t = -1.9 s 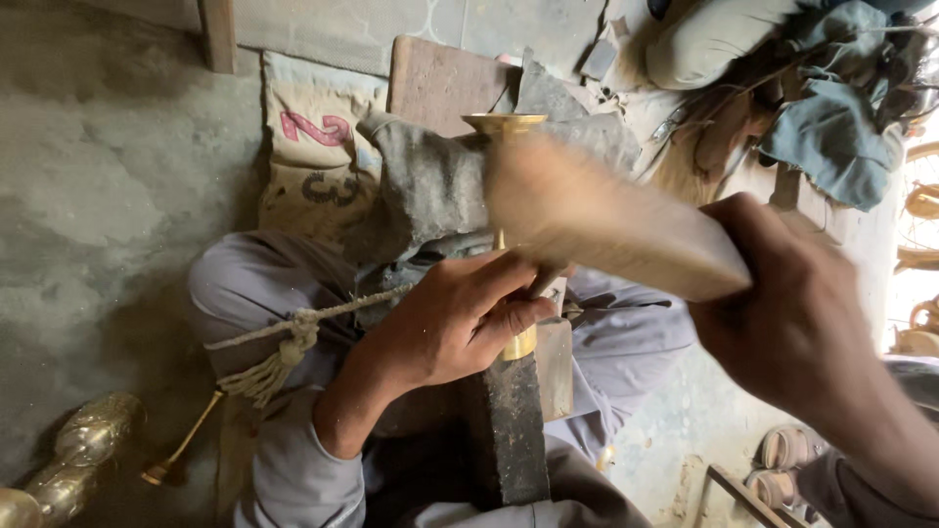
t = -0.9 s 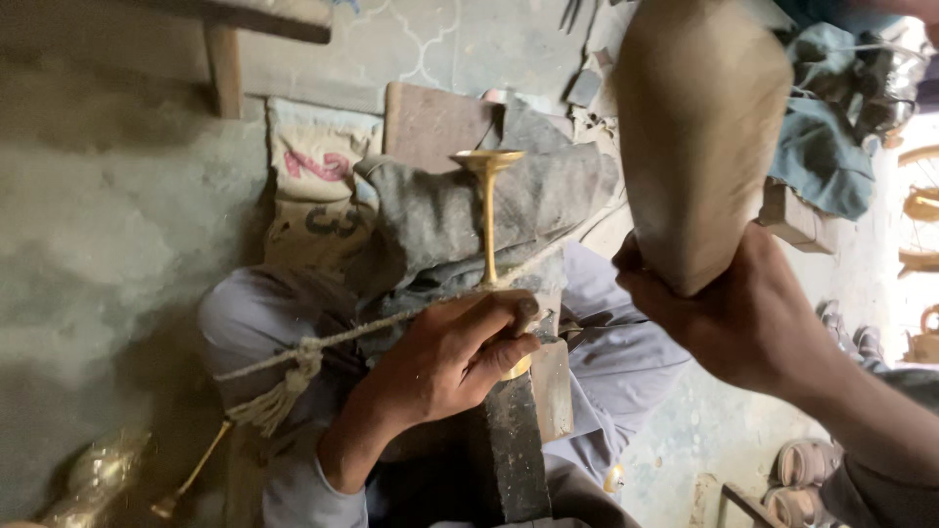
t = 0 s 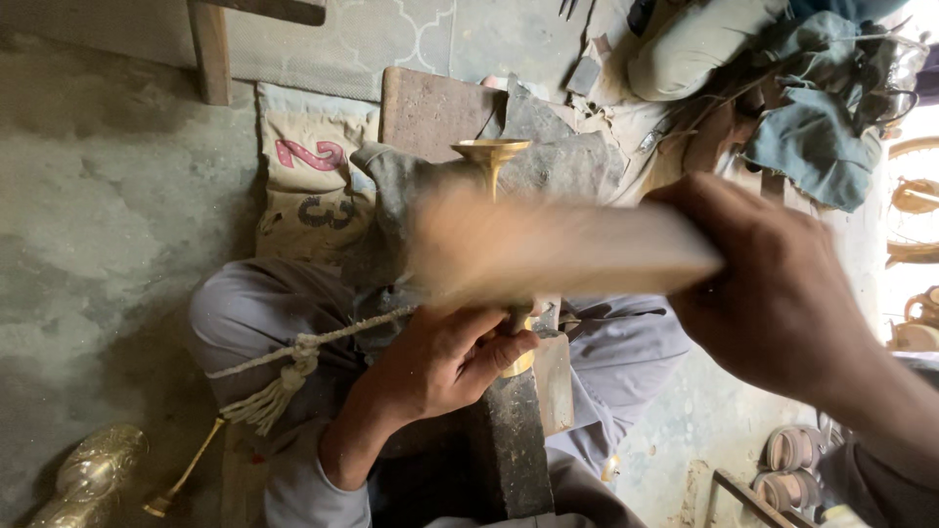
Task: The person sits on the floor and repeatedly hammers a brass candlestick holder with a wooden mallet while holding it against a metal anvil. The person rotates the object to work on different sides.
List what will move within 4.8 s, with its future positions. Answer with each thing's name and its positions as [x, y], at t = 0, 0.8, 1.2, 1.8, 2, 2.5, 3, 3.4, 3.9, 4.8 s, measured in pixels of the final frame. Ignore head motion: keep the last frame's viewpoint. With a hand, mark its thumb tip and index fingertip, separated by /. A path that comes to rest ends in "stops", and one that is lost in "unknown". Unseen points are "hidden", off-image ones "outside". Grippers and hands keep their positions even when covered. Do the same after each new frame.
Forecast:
wooden mallet stick: [572, 246] [711, 153] [549, 272] [530, 294] [522, 290] [523, 295] [683, 196] [538, 283] [553, 308] [694, 240]
small engraving chisel: [518, 315] [513, 315] hidden hidden hidden hidden [518, 329] hidden hidden [481, 294]
left hand: [533, 350]/[531, 316] [529, 349]/[522, 324] [529, 347]/[524, 316] [523, 357]/[531, 324] [522, 361]/[530, 330] [523, 367]/[522, 346] [519, 370]/[531, 335] [525, 372]/[536, 339] [510, 379]/[512, 353] [514, 311]/[487, 281]
right hand: [657, 273]/[653, 247] [643, 268]/[646, 228] [659, 255]/[645, 231] [660, 292]/[655, 250] [659, 289]/[648, 251] [669, 299]/[637, 256] [637, 264]/[620, 230] [642, 277]/[643, 245] [689, 336]/[674, 284] [714, 316]/[748, 255]

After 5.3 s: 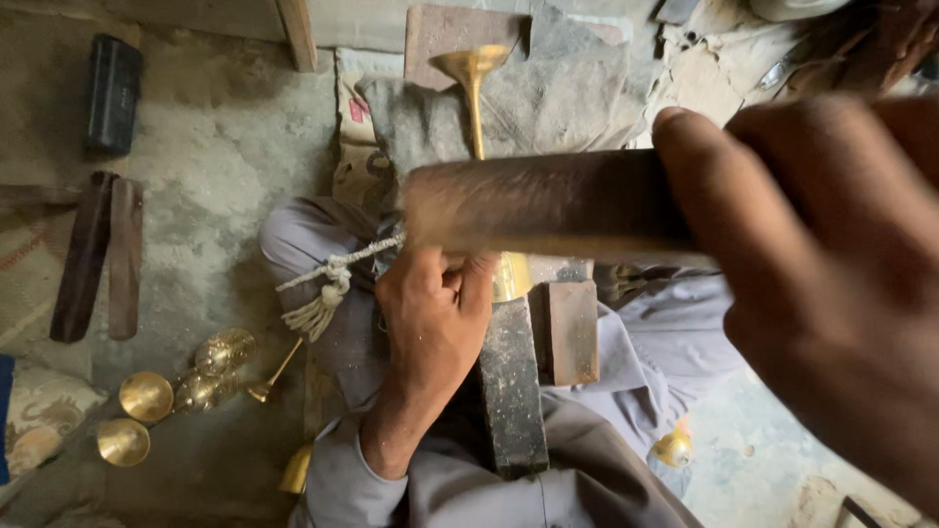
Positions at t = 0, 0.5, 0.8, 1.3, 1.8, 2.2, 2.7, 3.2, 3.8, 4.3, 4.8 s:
wooden mallet stick: [565, 205] [535, 226] [513, 204] [605, 206] [690, 168] [662, 218] [776, 255] [687, 287] [774, 306] [773, 393] [743, 365]
small engraving chisel: hidden hidden hidden [487, 239] [516, 234] [517, 249] [552, 223] [578, 252] [594, 259] [610, 302] [613, 291]
left hand: [489, 246]/[474, 246] [497, 259]/[479, 247] [498, 258]/[478, 245] [504, 253]/[481, 233] [535, 259]/[509, 239] [535, 261]/[512, 235] [548, 244]/[552, 211] [543, 273]/[563, 244] [538, 269]/[582, 248] [546, 273]/[595, 280] [551, 265]/[590, 268]
right hand: [740, 205]/[670, 111] [741, 215]/[678, 125] [744, 219]/[684, 130] [778, 224]/[736, 139] [750, 249]/[759, 182] [736, 268]/[759, 215] [705, 331]/[724, 307] [708, 341]/[733, 319] [689, 353]/[732, 319] [690, 371]/[747, 368] [727, 377]/[746, 367]

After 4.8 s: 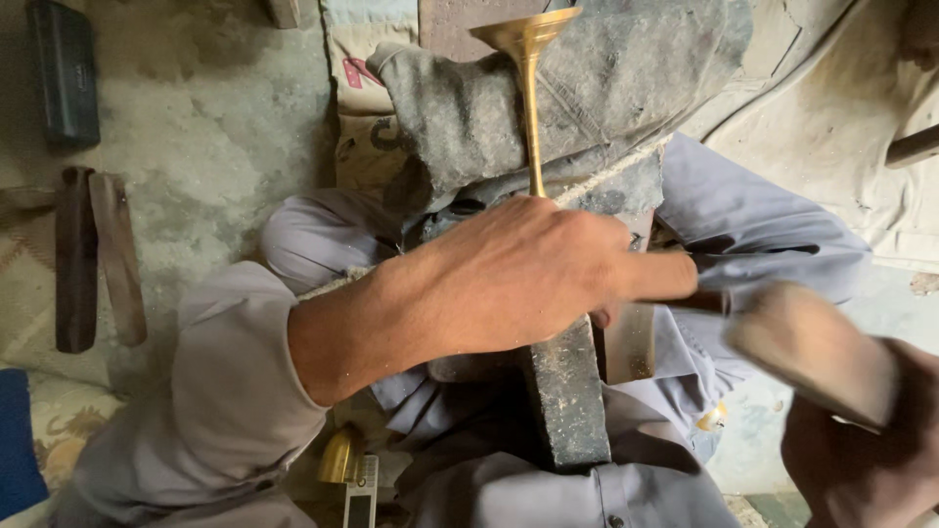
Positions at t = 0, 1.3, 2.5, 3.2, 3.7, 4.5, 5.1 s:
wooden mallet stick: [819, 355] [742, 225] [604, 182] [700, 210] [675, 295] [652, 248] [832, 128]
small engraving chisel: [695, 301] hidden [414, 218] [419, 233] [437, 225] [525, 105] [626, 138]
long-stemmed brass goblet: [536, 176] [536, 176] [536, 225] [529, 170] [529, 170] [544, 222] [553, 252]
left hand: [615, 269]/[666, 273] [576, 307]/[580, 253] [467, 244]/[453, 228] [455, 250]/[437, 232] [469, 241]/[450, 222] [559, 154]/[553, 99] [611, 194]/[604, 137]
right hand: [795, 364]/[819, 355] [809, 268]/[802, 222] [624, 267]/[658, 198] [660, 261]/[692, 224] [679, 328]/[704, 304] [652, 289]/[690, 240] [772, 242]/[806, 182]

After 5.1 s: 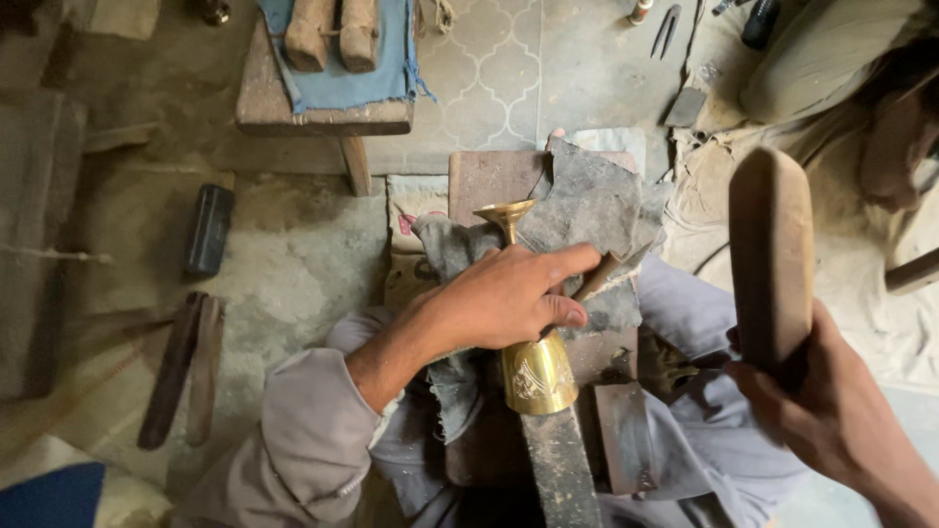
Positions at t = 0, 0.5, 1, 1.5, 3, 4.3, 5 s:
wooden mallet stick: [772, 271] [723, 312] [775, 294] [750, 306] [855, 189] [698, 246] [675, 189]
small engraving chisel: [594, 280] [602, 304] [586, 298] [592, 304] [567, 304] [526, 316] [506, 309]
left hand: [586, 320]/[580, 279] [589, 330]/[599, 291] [579, 331]/[587, 289] [584, 341]/[591, 294] [575, 344]/[574, 303] [537, 343]/[526, 308] [525, 340]/[510, 319]
right hand: [748, 363]/[765, 313] [774, 380]/[789, 315] [787, 379]/[786, 310] [808, 367]/[821, 310] [824, 305]/[822, 236] [770, 276]/[746, 207] [741, 273]/[709, 206]

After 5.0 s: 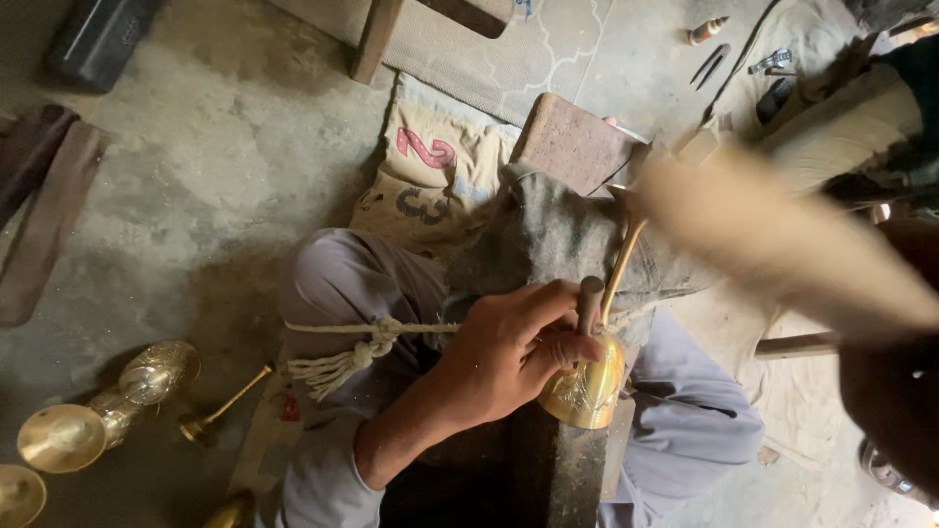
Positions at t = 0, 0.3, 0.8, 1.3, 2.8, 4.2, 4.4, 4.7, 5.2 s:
wooden mallet stick: [785, 246] [722, 293] [621, 321] [649, 358] [731, 411] outside outside outside [826, 498]
small engraving chisel: [588, 308] [591, 323] [496, 304] [574, 308] [684, 394] [547, 383] [566, 413] [552, 398] [537, 383]
long-stemmed brass goblet: [607, 305] [607, 305] [622, 362] [608, 329] [605, 322] stops
knotted white rope: [418, 329] [418, 329] [418, 329] [418, 329] [418, 329] [586, 385] [607, 406] [584, 410] [571, 422]
left hand: [605, 352]/[588, 320] [602, 358]/[586, 328] [528, 334]/[518, 310] [605, 344]/[588, 301] [668, 409]/[685, 376] [546, 408]/[538, 381] [567, 430]/[571, 395] [567, 424]/[562, 388] [575, 413]/[556, 377]
right hand: [809, 348]/[818, 278] [808, 359]/[814, 289] [596, 402]/[653, 360] [613, 408]/[626, 349] [762, 448]/[780, 417] [711, 454]/[727, 424] [659, 278]/[674, 249] [648, 343]/[661, 315] [750, 488]/[759, 456]

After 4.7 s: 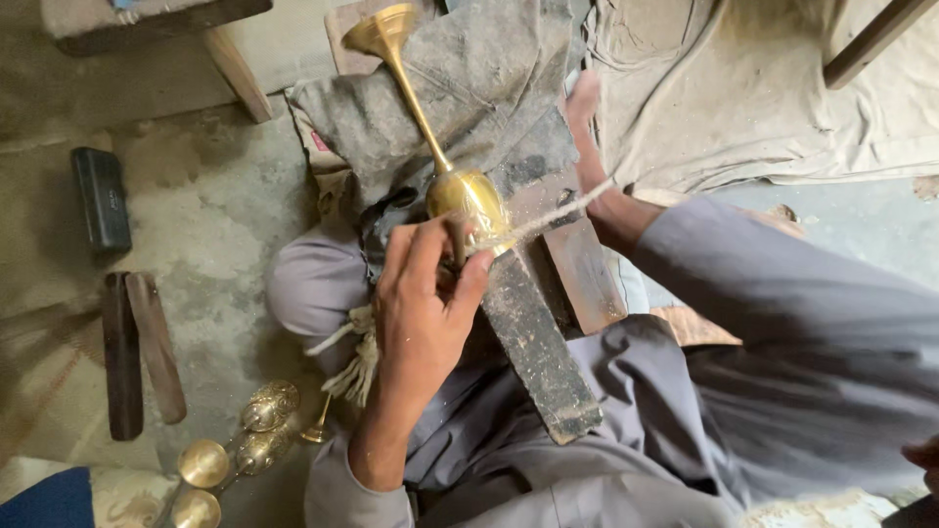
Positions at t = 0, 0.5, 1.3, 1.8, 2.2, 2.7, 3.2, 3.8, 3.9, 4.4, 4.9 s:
wooden mallet stick: [878, 222] [873, 159] [702, 124] outside outside [807, 54] [764, 105] outside [697, 136] [691, 124] [610, 164]
small engraving chisel: [456, 243] [409, 236] [515, 168] [514, 157] [510, 168] [532, 177] [490, 183] [475, 180] [475, 185] [479, 206] hidden
knotted white rope: [506, 238] [480, 250] [339, 283] stops
left hand: [485, 258]/[462, 230] [456, 240]/[432, 222] [482, 198]/[506, 139] [511, 179]/[516, 143] [521, 186]/[515, 147] [530, 208]/[524, 164] [492, 203]/[491, 169] [489, 211]/[469, 161] [473, 212]/[460, 161] [495, 222]/[481, 192] [488, 219]/[481, 193]
right hand: [568, 142]/[562, 107] [781, 208]/[773, 170] [778, 161]/[761, 122] [817, 129]/[784, 86] [832, 120]/[786, 77] [857, 108]/[798, 62] [840, 103]/[774, 59] [848, 98]/[777, 55] [851, 101]/[775, 56] [855, 112]/[770, 68] [731, 110]/[670, 39]

